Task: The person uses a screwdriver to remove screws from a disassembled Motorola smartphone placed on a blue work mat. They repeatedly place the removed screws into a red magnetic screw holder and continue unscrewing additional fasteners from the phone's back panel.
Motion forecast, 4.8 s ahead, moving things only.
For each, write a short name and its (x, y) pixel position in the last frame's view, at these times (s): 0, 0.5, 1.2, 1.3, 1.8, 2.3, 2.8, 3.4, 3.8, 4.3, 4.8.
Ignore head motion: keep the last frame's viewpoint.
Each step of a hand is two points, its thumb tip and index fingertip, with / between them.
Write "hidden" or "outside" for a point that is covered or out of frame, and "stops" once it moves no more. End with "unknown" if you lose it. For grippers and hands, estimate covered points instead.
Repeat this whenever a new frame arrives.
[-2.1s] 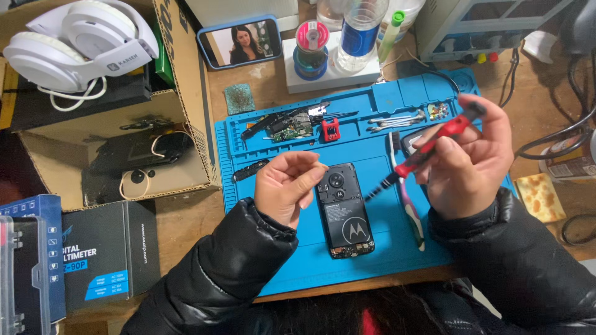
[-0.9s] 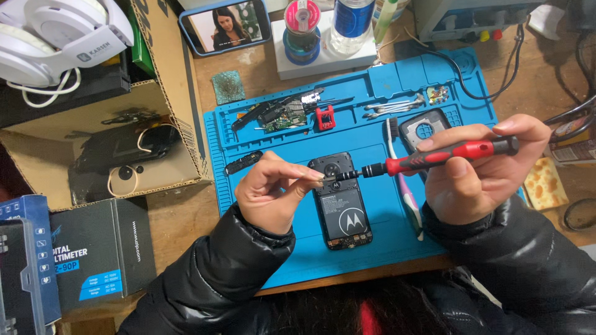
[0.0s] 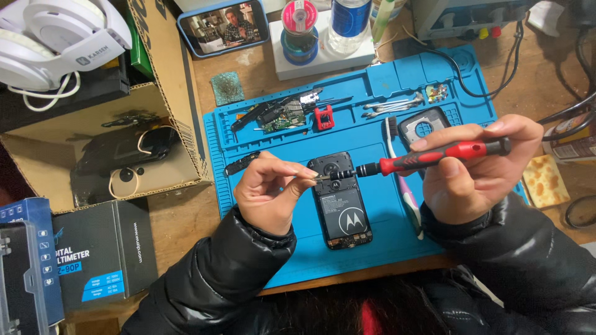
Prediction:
red and black screwdriver: (421, 160) (422, 161) (421, 160) (420, 160) (413, 176) (409, 161) (430, 150) (324, 139) (310, 135) (310, 135) (308, 147)
tiny screw: (317, 178) (317, 178) (317, 177) (317, 177) (310, 174) (320, 177) (327, 159) hidden hidden hidden hidden
left hand: (311, 180)/(293, 170) (311, 181)/(293, 172) (311, 179)/(295, 171) (311, 179)/(295, 172) (304, 180)/(285, 175) (313, 182)/(296, 170) (299, 143)/(289, 137) (247, 125)/(252, 118) (238, 122)/(241, 111) (244, 123)/(247, 118) (300, 135)/(307, 134)
right hand: (453, 156)/(489, 138) (454, 157)/(490, 139) (454, 158)/(488, 138) (453, 157)/(487, 140) (410, 186)/(447, 158) (410, 171)/(420, 147) (432, 157)/(445, 129) (316, 152)/(319, 138) (303, 150)/(310, 131) (301, 148)/(308, 129) (294, 151)/(302, 141)

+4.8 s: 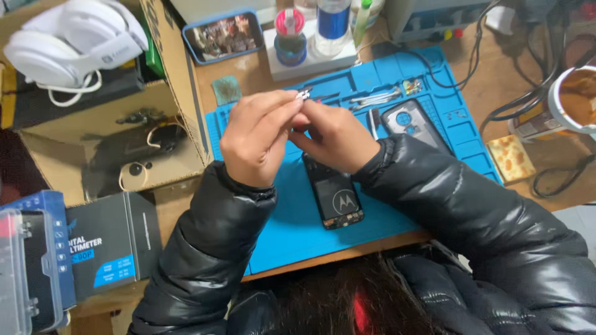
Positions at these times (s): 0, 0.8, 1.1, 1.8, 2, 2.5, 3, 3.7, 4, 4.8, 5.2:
left hand: (296, 108)/(302, 105) (309, 123)/(310, 118) (309, 119)/(313, 118) (303, 114)/(309, 113) (306, 121)/(312, 118) (305, 121)/(311, 120) (312, 123)/(316, 122) (293, 115)/(308, 116) (292, 114)/(310, 118) (295, 120)/(310, 121) (299, 120)/(312, 120)
right hand: (291, 133)/(298, 124) (291, 150)/(306, 128) (303, 136)/(290, 122) (299, 143)/(290, 117) (298, 147)/(311, 119) (297, 142)/(297, 90) (306, 134)/(289, 92) (298, 146)/(288, 89) (295, 149)/(297, 100) (292, 152)/(299, 117) (289, 148)/(313, 120)

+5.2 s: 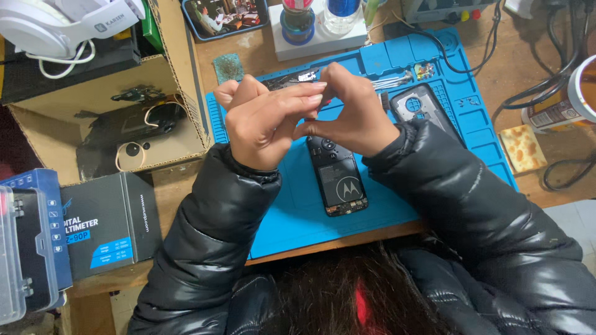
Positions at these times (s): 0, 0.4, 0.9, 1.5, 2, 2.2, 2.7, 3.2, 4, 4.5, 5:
red and black screwdriver: (310, 112) (311, 112) (310, 113) (377, 110) (382, 127) stops
red magnetic screw holder: (323, 98) (323, 98) (323, 98) (323, 98) (323, 98) (323, 98) (334, 112) (338, 122) (339, 126) (339, 123) (344, 124)
left hand: (304, 100)/(318, 100) (299, 98)/(315, 101) (297, 99)/(314, 102) (311, 111)/(299, 63) (319, 108)/(315, 65) (322, 106)/(315, 65) (338, 122)/(320, 94) (343, 131)/(323, 113) (347, 144)/(321, 123) (344, 142)/(316, 120) (342, 145)/(325, 125)
right hand: (292, 131)/(319, 101) (297, 133)/(304, 99) (293, 137)/(302, 107) (362, 128)/(371, 40) (357, 140)/(353, 96) (355, 137)/(351, 98) (350, 120)/(347, 102) (349, 135)/(348, 110) (350, 126)/(349, 111) (362, 127)/(358, 123) (354, 128)/(352, 124)

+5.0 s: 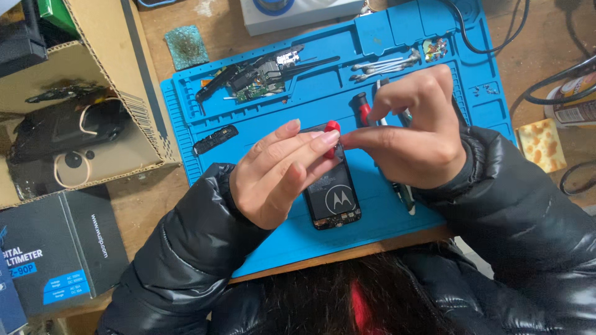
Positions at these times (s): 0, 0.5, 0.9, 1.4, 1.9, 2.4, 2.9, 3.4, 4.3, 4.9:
red magnetic screw holder: (332, 138) (331, 140) (330, 141) (329, 143) (331, 146) (328, 144) (322, 151) (322, 153) (316, 156) (317, 161)
left hand: (329, 159)/(302, 168) (331, 165)/(306, 170) (336, 165)/(305, 170) (332, 169)/(307, 174) (330, 175)/(312, 176) (338, 168)/(294, 177) (332, 166)/(293, 187) (337, 169)/(300, 135) (324, 163)/(284, 152) (335, 182)/(284, 143)
right hand: (345, 143)/(341, 137) (344, 139)/(336, 145) (343, 144)/(344, 144) (342, 148)/(341, 146) (345, 152)/(341, 150) (355, 147)/(354, 143) (337, 159)/(325, 132) (344, 150)/(330, 130) (343, 168)/(330, 157) (347, 173)/(334, 165)

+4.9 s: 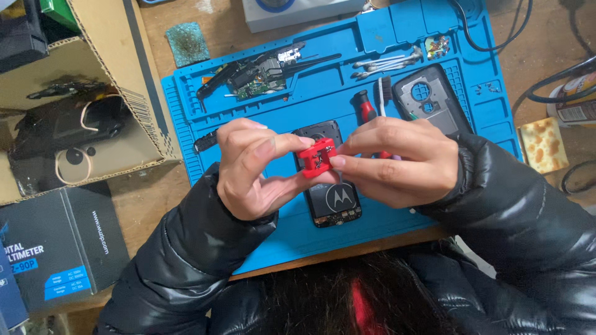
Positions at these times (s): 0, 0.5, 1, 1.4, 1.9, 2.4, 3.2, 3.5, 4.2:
red magnetic screw holder: (318, 158) (316, 162) (323, 162) (329, 166) (328, 167) (329, 166) (289, 104) stops
left hand: (336, 180)/(284, 140) (327, 194)/(264, 128) (330, 193)/(275, 115) (335, 194)/(283, 109) (335, 196)/(284, 112) (337, 198)/(285, 114) (294, 112)/(276, 53) (326, 146)/(323, 143) (307, 154)/(321, 151)
right hand: (347, 171)/(334, 162) (351, 181)/(336, 172) (384, 174)/(369, 168) (375, 172)/(361, 172) (375, 170)/(364, 175) (381, 162)/(382, 178) (356, 113)/(385, 112) (331, 153)/(357, 140) (325, 145)/(337, 135)

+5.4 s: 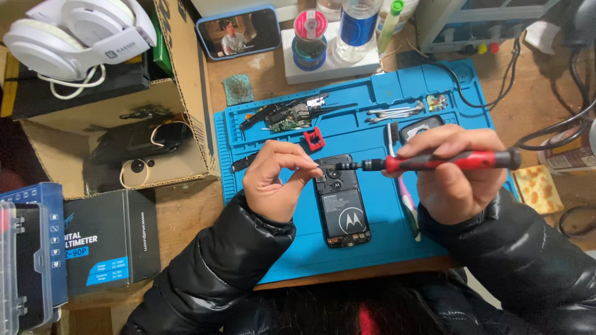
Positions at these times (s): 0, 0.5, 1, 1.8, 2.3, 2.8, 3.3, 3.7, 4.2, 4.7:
red and black screwdriver: (426, 163) (423, 165) (423, 167) (425, 166) (424, 165) (420, 132) (414, 112) (402, 108) (396, 112) (392, 114)
tiny screw: (319, 167) (322, 169) (323, 171) (328, 175) (327, 173) (359, 158) (371, 151) (356, 139) (350, 142) (349, 142)
left hand: (321, 169)/(312, 164) (324, 170)/(316, 167) (324, 169)/(316, 168) (325, 175)/(319, 172) (342, 187)/(324, 159) (302, 140)/(309, 140) (287, 182)/(317, 169) (323, 188)/(354, 185) (362, 252)/(328, 246) (365, 248)/(322, 245)
right hand: (445, 165)/(444, 153) (436, 168)/(436, 156) (436, 168)/(436, 159) (409, 173)/(415, 158) (416, 173)/(417, 155) (409, 138)/(399, 131) (407, 115)/(400, 115) (395, 116)/(389, 114) (389, 119)/(386, 117) (384, 121)/(382, 118)

